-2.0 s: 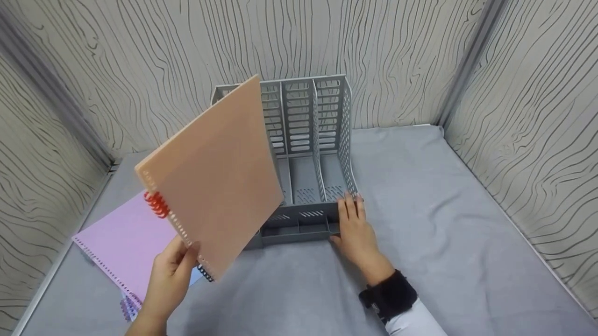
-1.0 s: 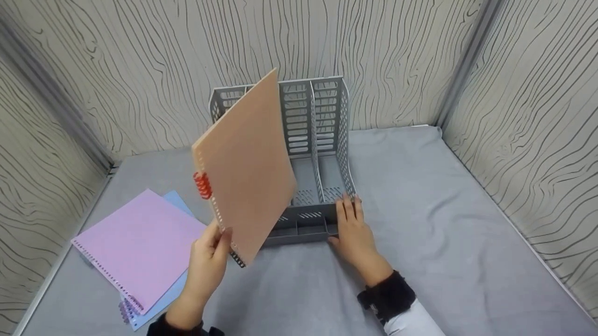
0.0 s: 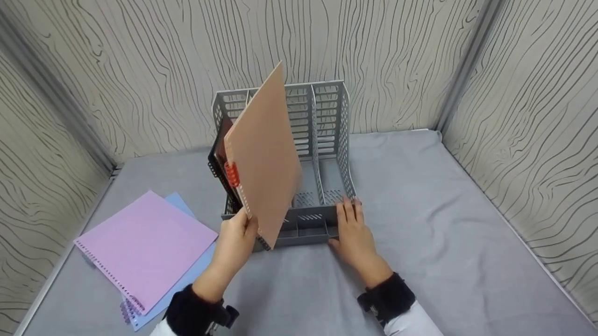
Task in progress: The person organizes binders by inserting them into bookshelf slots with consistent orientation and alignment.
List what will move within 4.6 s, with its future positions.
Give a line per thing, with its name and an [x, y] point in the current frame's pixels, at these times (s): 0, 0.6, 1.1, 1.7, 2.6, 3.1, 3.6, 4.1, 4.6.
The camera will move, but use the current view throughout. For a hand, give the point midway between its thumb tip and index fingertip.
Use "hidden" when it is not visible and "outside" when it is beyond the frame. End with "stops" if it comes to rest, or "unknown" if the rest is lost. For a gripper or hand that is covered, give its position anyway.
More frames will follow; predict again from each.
peach notebook with red rings: [265, 157] [274, 137] [279, 129] [287, 141] [291, 147] stops
left hand: [265, 221] [281, 196] [288, 184] [294, 189] [298, 201] [298, 200] [293, 196] [256, 214] [215, 233]

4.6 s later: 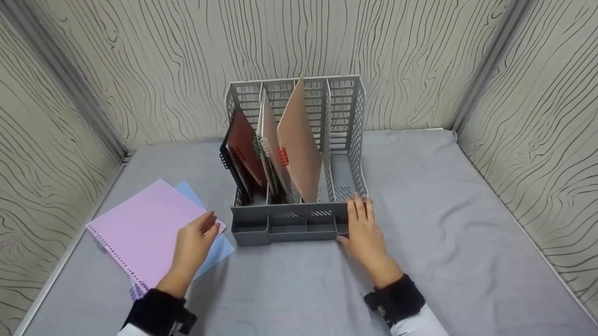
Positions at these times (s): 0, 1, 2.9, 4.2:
purple notebook: [152, 233] [152, 233] [155, 232] [124, 185]
left hand: [224, 225] [147, 256] [131, 263] [109, 237]

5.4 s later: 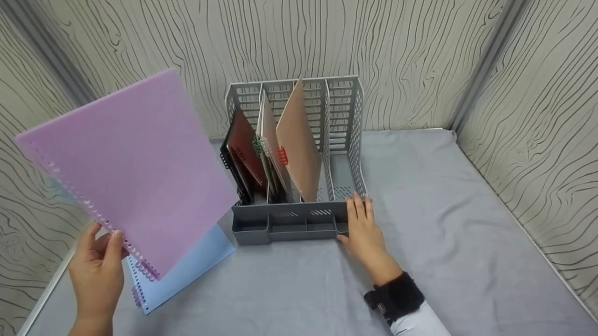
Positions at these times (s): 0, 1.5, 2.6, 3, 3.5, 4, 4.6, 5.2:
purple notebook: [133, 168] [187, 168] [238, 155] [264, 147] [286, 140] [294, 129] [305, 123] [315, 123]
left hand: [123, 230] [168, 231] [212, 214] [238, 197] [264, 168] [280, 154] [298, 151] [315, 157]

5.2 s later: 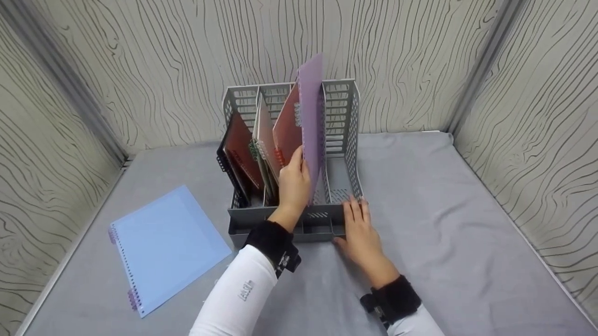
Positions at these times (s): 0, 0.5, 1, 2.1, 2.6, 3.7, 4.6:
purple notebook: [311, 126] [308, 123] [307, 129] [303, 140] [296, 146] stops
left hand: [312, 160] [308, 162] [309, 170] [310, 185] [307, 193] [263, 210] [200, 227]

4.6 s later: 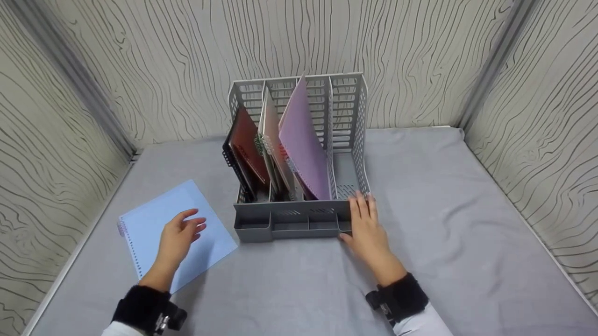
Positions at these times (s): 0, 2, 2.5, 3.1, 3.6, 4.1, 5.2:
blue notebook: [175, 235] hidden [178, 237] [179, 235] [180, 234] [178, 230] [151, 213]

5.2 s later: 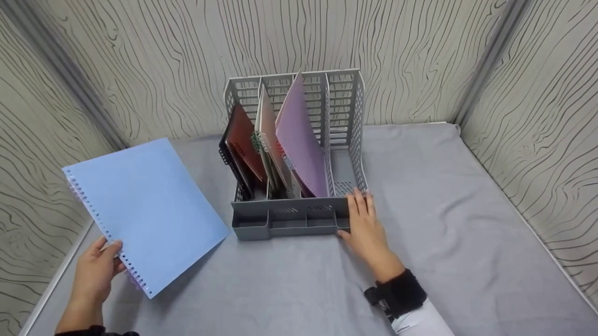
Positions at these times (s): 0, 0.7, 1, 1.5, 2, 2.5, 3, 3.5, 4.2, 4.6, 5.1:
blue notebook: [148, 213] [110, 178] [113, 168] [133, 163] [168, 162] [206, 160] [240, 150] [261, 141] [297, 129] [312, 118] [327, 120]
left hand: [125, 242] [110, 231] [115, 224] [134, 223] [162, 226] [193, 221] [225, 207] [243, 195] [285, 177] [300, 159] [318, 150]

